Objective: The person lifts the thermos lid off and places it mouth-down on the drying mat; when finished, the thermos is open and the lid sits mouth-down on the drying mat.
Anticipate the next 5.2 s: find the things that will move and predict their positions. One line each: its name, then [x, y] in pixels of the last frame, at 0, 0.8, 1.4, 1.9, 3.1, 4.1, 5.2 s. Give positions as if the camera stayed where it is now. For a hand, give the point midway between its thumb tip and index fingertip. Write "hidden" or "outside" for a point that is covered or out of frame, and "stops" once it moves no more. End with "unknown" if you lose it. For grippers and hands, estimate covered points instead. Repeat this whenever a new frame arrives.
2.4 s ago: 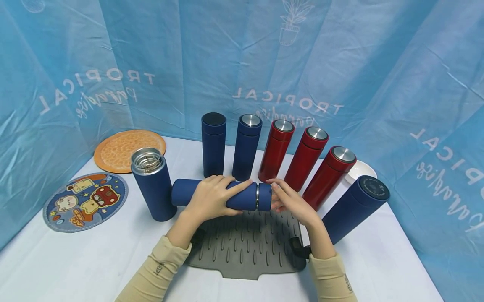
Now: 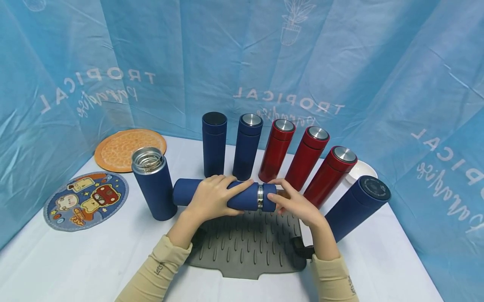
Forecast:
blue thermos body: [218, 194] [217, 176] [200, 160] [193, 160] [182, 154] stops
blue thermos lid with glossy top: [270, 198] [282, 190] [281, 191] [280, 191] [278, 191] [236, 186] [226, 191]
left hand: [243, 197] [232, 173] [199, 152] [192, 151] [176, 141] stops
right hand: [264, 188] [277, 182] [275, 183] [274, 184] [272, 183] [229, 184] [219, 190]

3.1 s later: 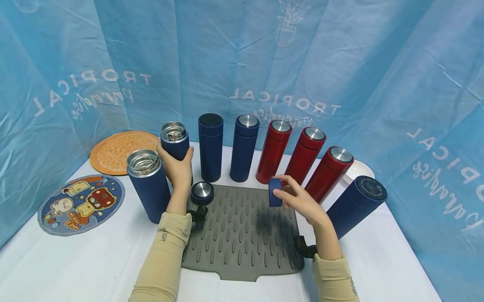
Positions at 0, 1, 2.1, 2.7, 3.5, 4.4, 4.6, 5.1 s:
blue thermos lid with glossy top: [275, 192] [233, 188] [223, 193] stops
left hand: [172, 142] [172, 143] [171, 143] [171, 144] [172, 143] [212, 149] [211, 148] [205, 140]
right hand: [269, 184] [226, 185] [216, 192] [232, 183] [272, 190] stops

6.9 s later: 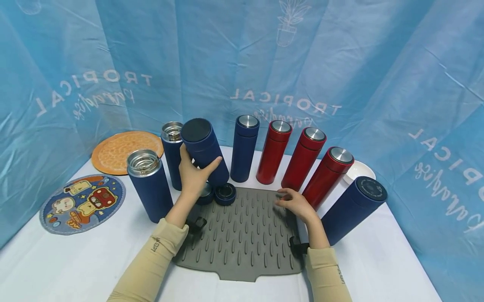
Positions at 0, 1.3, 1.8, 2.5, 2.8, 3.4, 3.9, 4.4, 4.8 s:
blue thermos body: [209, 160] [224, 178] [220, 182] [220, 185] [220, 188] [219, 190] stops
blue thermos lid with black top: [197, 133] [242, 171] [261, 185] [267, 190] [268, 192] [268, 196] stops
left hand: [202, 148] [225, 175] [235, 183] [239, 187] [240, 189] [239, 193] stops
right hand: [272, 197] [268, 179] [265, 174] [261, 183] [261, 185] [258, 194] [256, 196] [261, 188] [260, 190]

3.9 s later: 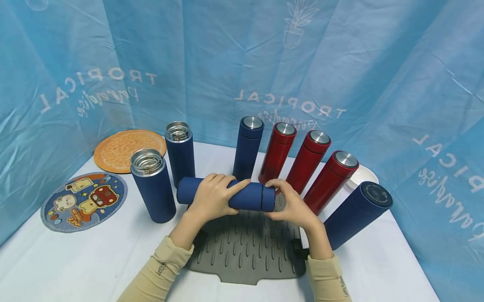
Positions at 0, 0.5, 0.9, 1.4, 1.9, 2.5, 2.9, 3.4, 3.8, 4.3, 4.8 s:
right hand: [260, 198] [264, 190] [263, 192] [264, 184] [261, 191] [266, 187] [265, 187] [267, 189] [264, 191] [265, 189] [264, 185]

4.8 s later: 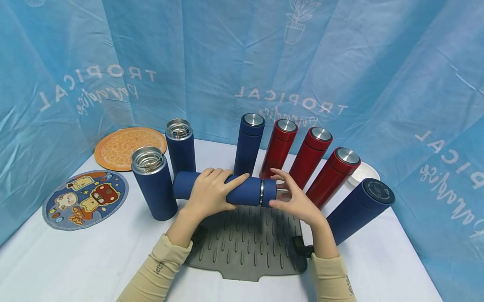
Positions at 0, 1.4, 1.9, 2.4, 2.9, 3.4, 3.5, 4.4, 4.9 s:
blue thermos body: [218, 189] [224, 181] [221, 155] [219, 158] [219, 157] [217, 150] stops
blue thermos lid with black top: [270, 193] [284, 186] [281, 188] [280, 188] [277, 190] [276, 190] [276, 190] [260, 191] [250, 197]
left hand: [238, 191] [237, 179] [220, 151] [218, 153] [217, 151] [213, 141] stops
right hand: [265, 183] [281, 181] [277, 182] [276, 183] [273, 183] [272, 184] [272, 184] [252, 188] [243, 194]

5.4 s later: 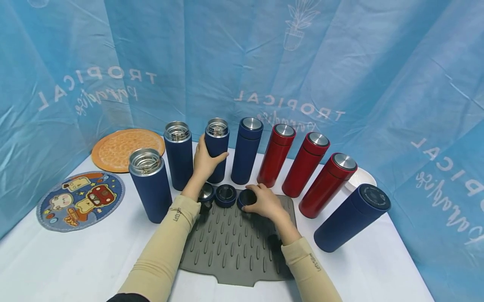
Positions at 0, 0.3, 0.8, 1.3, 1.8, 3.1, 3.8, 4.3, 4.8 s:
blue thermos with silver-topped lid: [247, 151] [247, 151] [247, 151] [247, 151] [247, 151] [246, 152] [235, 163] [236, 179] [231, 186]
right hand: [239, 197] [250, 190] [272, 199] [271, 198] [271, 199] [270, 199] [270, 196] [274, 181] [271, 183]

